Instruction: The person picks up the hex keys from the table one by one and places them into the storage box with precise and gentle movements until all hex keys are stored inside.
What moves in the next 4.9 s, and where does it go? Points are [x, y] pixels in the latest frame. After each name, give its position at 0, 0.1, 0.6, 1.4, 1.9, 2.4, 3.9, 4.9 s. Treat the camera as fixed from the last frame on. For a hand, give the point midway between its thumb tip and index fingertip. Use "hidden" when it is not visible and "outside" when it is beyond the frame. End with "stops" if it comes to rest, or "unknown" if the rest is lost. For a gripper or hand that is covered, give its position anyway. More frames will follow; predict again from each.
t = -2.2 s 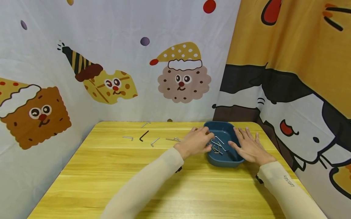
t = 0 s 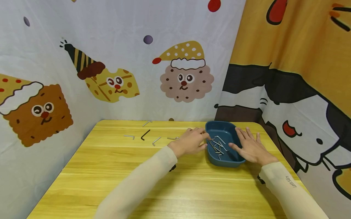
black hex key: [145, 134] [145, 134] [145, 134] [147, 136] [148, 137] [147, 137] [146, 138] [151, 139]
left hand: [210, 143] [207, 141] [181, 137] [152, 136] [152, 136] [152, 137] [151, 139] [155, 138]

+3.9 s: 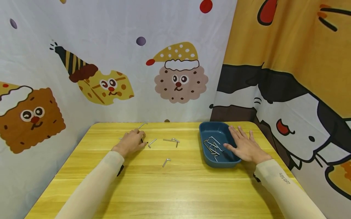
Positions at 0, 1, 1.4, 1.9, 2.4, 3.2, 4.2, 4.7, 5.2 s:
black hex key: [141, 140] [146, 141] [154, 141] [167, 139] [181, 137] [197, 137] [209, 144] [207, 149] [207, 149]
left hand: [146, 141] [150, 140] [158, 140] [171, 138] [185, 136] [202, 137] [212, 144] [213, 145] [197, 137]

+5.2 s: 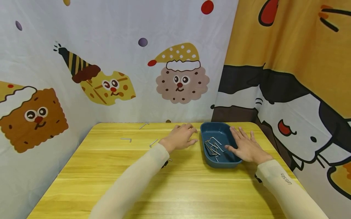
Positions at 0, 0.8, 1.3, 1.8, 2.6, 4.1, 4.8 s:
silver hex key: [144, 126] [144, 126] [144, 126] [145, 125] [143, 131] [145, 138] hidden
left hand: [199, 137] [161, 134] [152, 134] [148, 133] [142, 143] [145, 139] [147, 138]

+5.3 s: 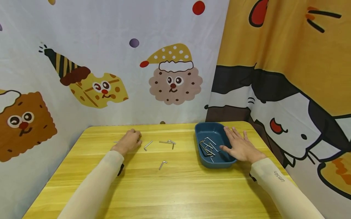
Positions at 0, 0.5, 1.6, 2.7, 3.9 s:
silver hex key: hidden hidden [145, 139] [171, 139] [196, 133]
left hand: [141, 140] [140, 142] [147, 137] [174, 137] [199, 132]

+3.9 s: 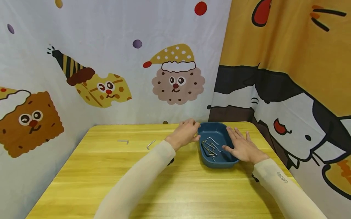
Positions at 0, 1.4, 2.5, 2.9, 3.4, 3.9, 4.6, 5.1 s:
left hand: [201, 132] [218, 138] [193, 135] [180, 137] [165, 143] [157, 145] [151, 145] [151, 148]

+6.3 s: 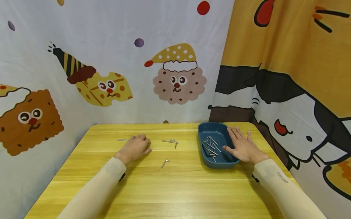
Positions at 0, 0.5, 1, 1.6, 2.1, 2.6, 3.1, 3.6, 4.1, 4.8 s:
silver hex key: hidden hidden [154, 144] [160, 143] [166, 141] [174, 140] [185, 138] [194, 137] [206, 136] hidden
left hand: [150, 148] [151, 148] [156, 145] [162, 143] [169, 141] [177, 140] [189, 138] [198, 137] [209, 137] [220, 138]

